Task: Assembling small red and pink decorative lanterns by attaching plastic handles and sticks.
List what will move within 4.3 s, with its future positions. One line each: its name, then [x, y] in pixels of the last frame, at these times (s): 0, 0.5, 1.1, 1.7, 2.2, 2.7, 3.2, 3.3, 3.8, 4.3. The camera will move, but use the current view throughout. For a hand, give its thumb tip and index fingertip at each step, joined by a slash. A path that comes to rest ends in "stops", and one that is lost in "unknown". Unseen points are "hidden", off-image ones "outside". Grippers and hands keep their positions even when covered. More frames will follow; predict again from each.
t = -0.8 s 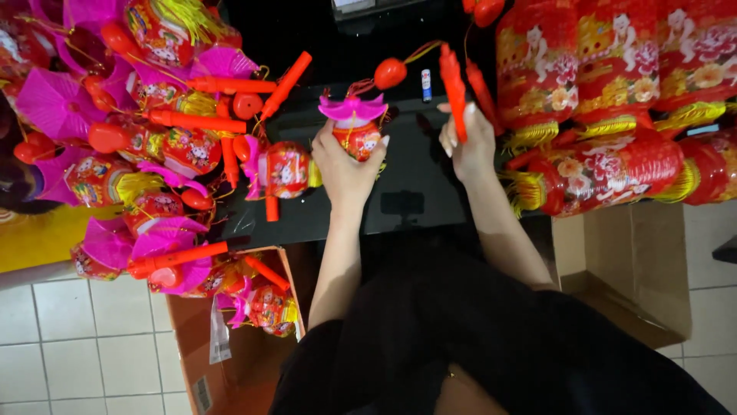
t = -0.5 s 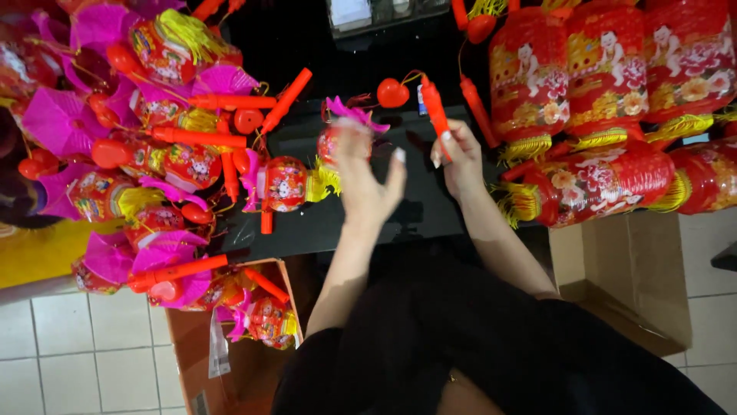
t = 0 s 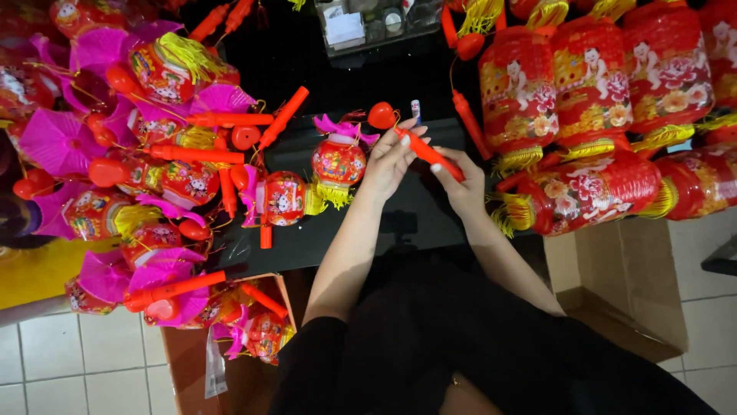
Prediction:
red plastic lantern handle: [431, 154] [424, 154] [421, 152] [418, 149] [413, 153] [416, 150] [415, 153] stops
left hand: [408, 140]/[414, 120] [399, 140]/[401, 125] [394, 137]/[396, 123] stops
right hand: [431, 164]/[435, 148] [431, 166]/[442, 158] [430, 165]/[441, 153] [434, 162]/[439, 151] [434, 160]/[429, 172] [430, 163]/[437, 152] [423, 168]/[426, 153] [422, 168]/[429, 152] [425, 165]/[429, 154] [426, 164]/[424, 157]

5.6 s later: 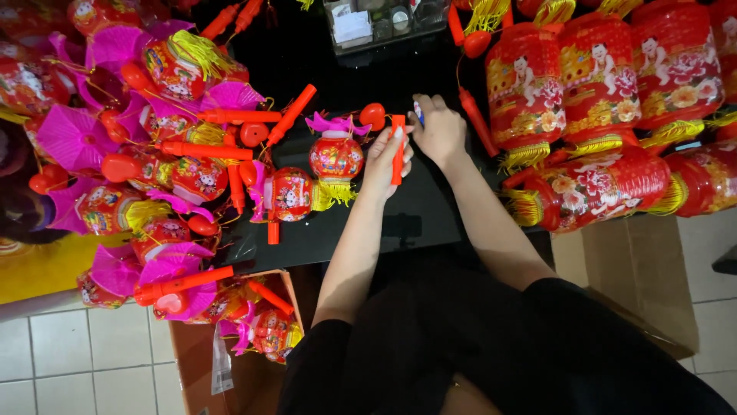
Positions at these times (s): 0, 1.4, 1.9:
red plastic lantern handle: [397, 150] [407, 138] [414, 146]
left hand: [401, 130]/[411, 127] [394, 132]/[400, 120] [389, 120]/[394, 112]
right hand: [410, 116]/[415, 99] [406, 151]/[410, 133] [419, 161]/[419, 144]

